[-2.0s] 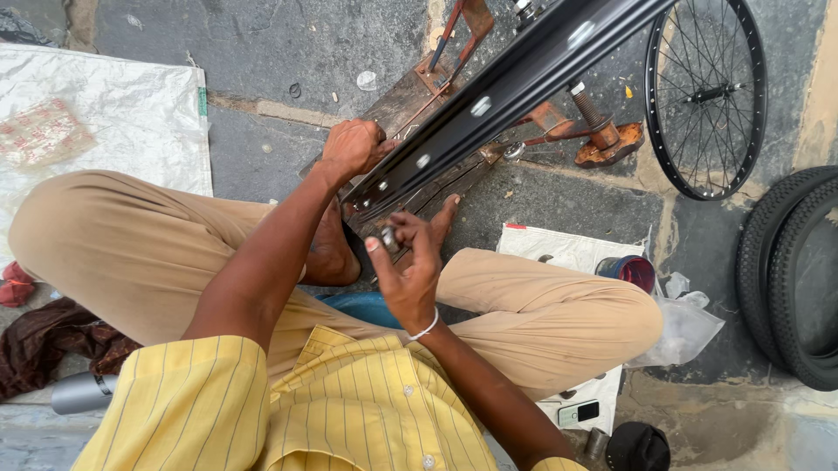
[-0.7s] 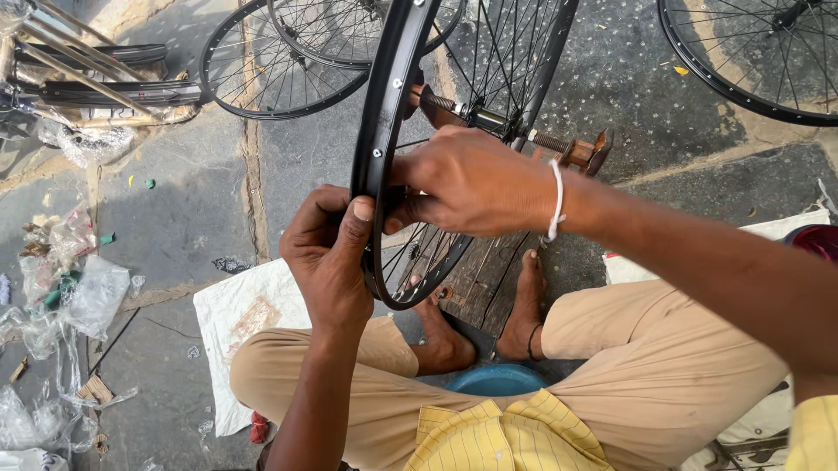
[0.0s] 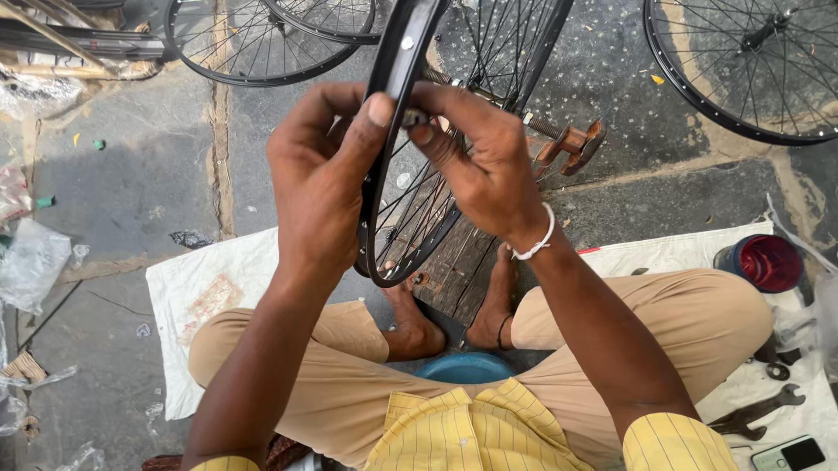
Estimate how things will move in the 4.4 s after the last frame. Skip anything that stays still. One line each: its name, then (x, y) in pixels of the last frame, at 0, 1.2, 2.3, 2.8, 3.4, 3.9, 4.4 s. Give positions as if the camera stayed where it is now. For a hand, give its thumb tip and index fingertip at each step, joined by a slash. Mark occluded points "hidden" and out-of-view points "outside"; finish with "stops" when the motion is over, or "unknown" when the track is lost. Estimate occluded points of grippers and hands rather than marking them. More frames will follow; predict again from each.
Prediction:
black spoked bicycle wheel: (458, 92) (446, 110) (421, 177) (378, 203) (361, 204) stops
small round metal spoke wrench: (414, 118) hidden (458, 247) (453, 227) stops
left hand: (386, 113)/(387, 113) (332, 178)/(368, 179) (334, 256)/(343, 261) (389, 242)/(397, 258) (396, 241)/(403, 260) stops
right hand: (422, 144)/(412, 116) (378, 210)/(367, 177) (455, 258)/(462, 245) (450, 237)/(455, 227) stops

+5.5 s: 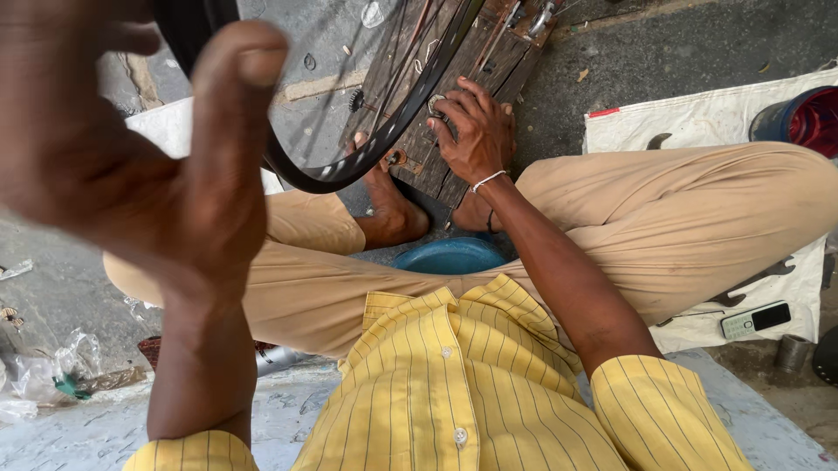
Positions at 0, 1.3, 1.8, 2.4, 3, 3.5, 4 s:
black spoked bicycle wheel: (334, 79) outside outside outside (369, 36) (346, 78) (349, 88)
small round metal spoke wrench: (437, 106) (325, 122) hidden hidden (464, 84) (444, 101) (447, 102)
left hand: (241, 36)/outside (346, 193)/(290, 140) (288, 149)/(224, 88) (245, 116)/outside (280, 156)/(305, 153) (347, 143)/(365, 160) (360, 140)/(374, 156)
right hand: (431, 119)/(435, 104) (349, 152)/(331, 122) (295, 121)/(256, 90) (256, 69)/outside (455, 101)/(467, 91) (442, 118)/(446, 105) (443, 119)/(447, 106)

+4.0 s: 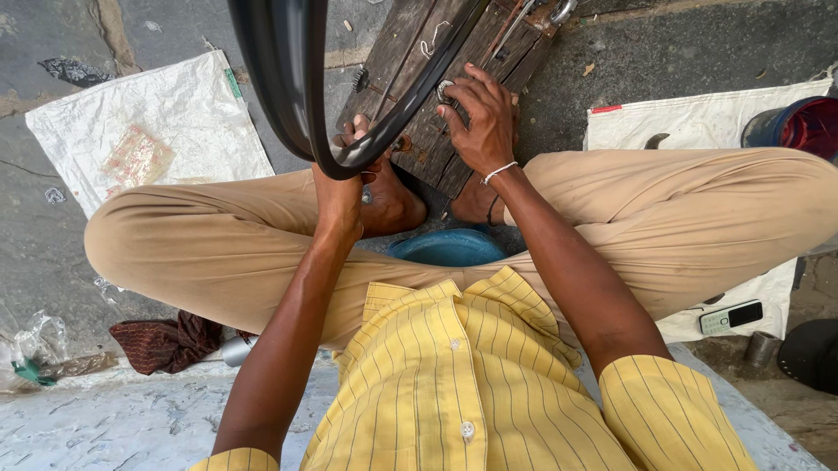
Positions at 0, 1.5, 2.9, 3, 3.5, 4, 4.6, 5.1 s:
black spoked bicycle wheel: (347, 72) (349, 67) (344, 65) (344, 62) (356, 54) (341, 66) (346, 46) hidden
small round metal spoke wrench: (446, 92) (448, 91) (442, 97) (443, 95) (446, 97) (441, 95) (420, 110) (361, 55)
left hand: (358, 128)/(371, 145) (394, 147)/(374, 125) (391, 156)/(368, 134) (387, 156)/(366, 135) (347, 132)/(275, 92) (397, 148)/(376, 125) (349, 202)/(319, 164) (348, 176)/(264, 47)
right hand: (441, 109)/(446, 96) (440, 109)/(445, 96) (439, 112)/(444, 99) (438, 112)/(444, 99) (439, 111)/(445, 97) (438, 111)/(444, 98) (419, 130)/(429, 108) (333, 89)/outside

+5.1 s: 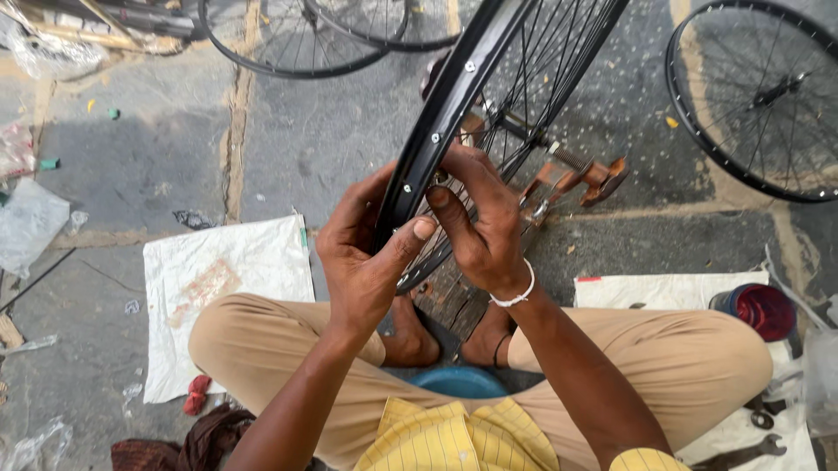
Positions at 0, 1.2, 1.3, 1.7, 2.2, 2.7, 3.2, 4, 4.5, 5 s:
black spoked bicycle wheel: (498, 118) (428, 171) (428, 174) (502, 149) (546, 113) (546, 113) (546, 113) (498, 128) (468, 139) (469, 139)
small round metal spoke wrench: (441, 177) (532, 163) (526, 208) (499, 256) hidden hidden hidden hidden (420, 297) (416, 299)
left hand: (425, 227)/(396, 170) (355, 233)/(370, 207) (331, 237)/(344, 237) (445, 193)/(435, 197) (453, 217)/(427, 231) stops
right hand: (424, 189)/(424, 151) (527, 180)/(539, 166) (533, 217)/(536, 214) (502, 257)/(502, 259) (491, 260)/(493, 260) (493, 261)/(491, 258) (495, 260)/(494, 259) (434, 282)/(441, 269) (398, 292)/(411, 276) (397, 286)/(401, 272)

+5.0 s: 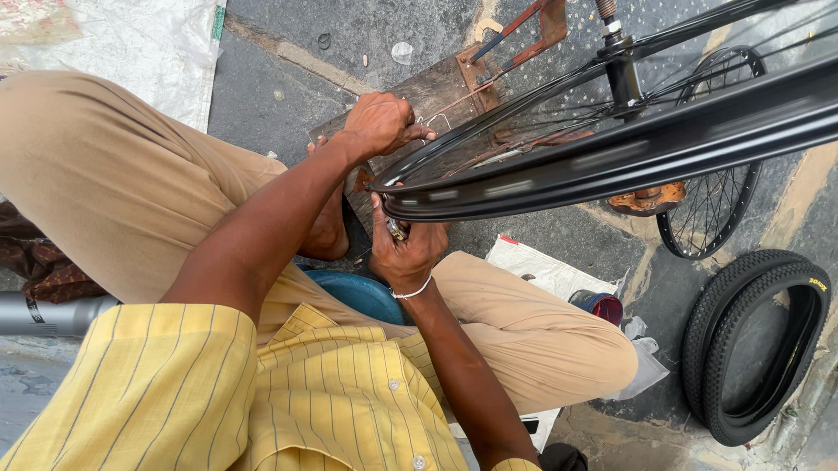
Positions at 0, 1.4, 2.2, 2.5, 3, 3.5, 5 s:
black spoked bicycle wheel: (622, 115) (625, 122) (576, 110) (715, 172) (748, 180) (767, 171) (450, 127)
small round metal spoke wrench: (395, 229) (396, 243) (522, 207) (584, 201) (718, 193) (760, 200) (439, 166)
left hand: (432, 138)/(397, 138) (432, 138)/(388, 141) (440, 125)/(425, 117) (513, 208)/(482, 192) (738, 183)/(689, 158) outside/(752, 176) (395, 145)/(383, 157)
right hand: (375, 200)/(396, 190) (381, 210)/(402, 232) (506, 218)/(519, 210) (545, 220)/(608, 201) (693, 179)/(756, 185) (717, 224)/(778, 201) (430, 175)/(438, 169)

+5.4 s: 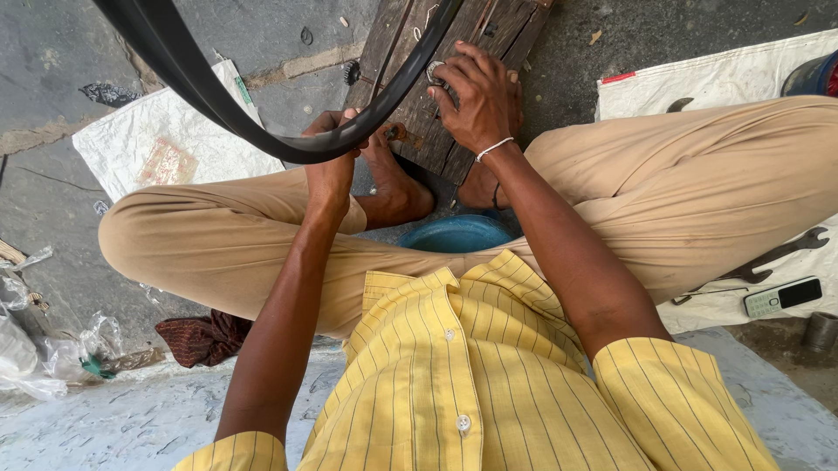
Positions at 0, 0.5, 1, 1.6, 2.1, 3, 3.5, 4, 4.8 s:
black spoked bicycle wheel: (288, 65) (282, 63) (283, 61) (281, 54) (287, 44) (286, 53) (303, 29) outside hidden
small round metal spoke wrench: (436, 72) (437, 71) (436, 74) (434, 72) (435, 72) (432, 72) (424, 76) outside outside
left hand: (351, 108)/(362, 126) (353, 110)/(363, 125) (356, 112)/(363, 127) (380, 128)/(360, 105) (356, 133)/(342, 115) (369, 141)/(350, 117) (265, 181)/(226, 139) (288, 122)/(201, 29) (237, 72)/outside
right hand: (433, 89)/(439, 75) (433, 90)/(437, 76) (432, 92)/(437, 77) (430, 90)/(434, 76) (430, 88)/(435, 74) (426, 90)/(431, 76) (415, 94)/(422, 79) (273, 16)/outside outside

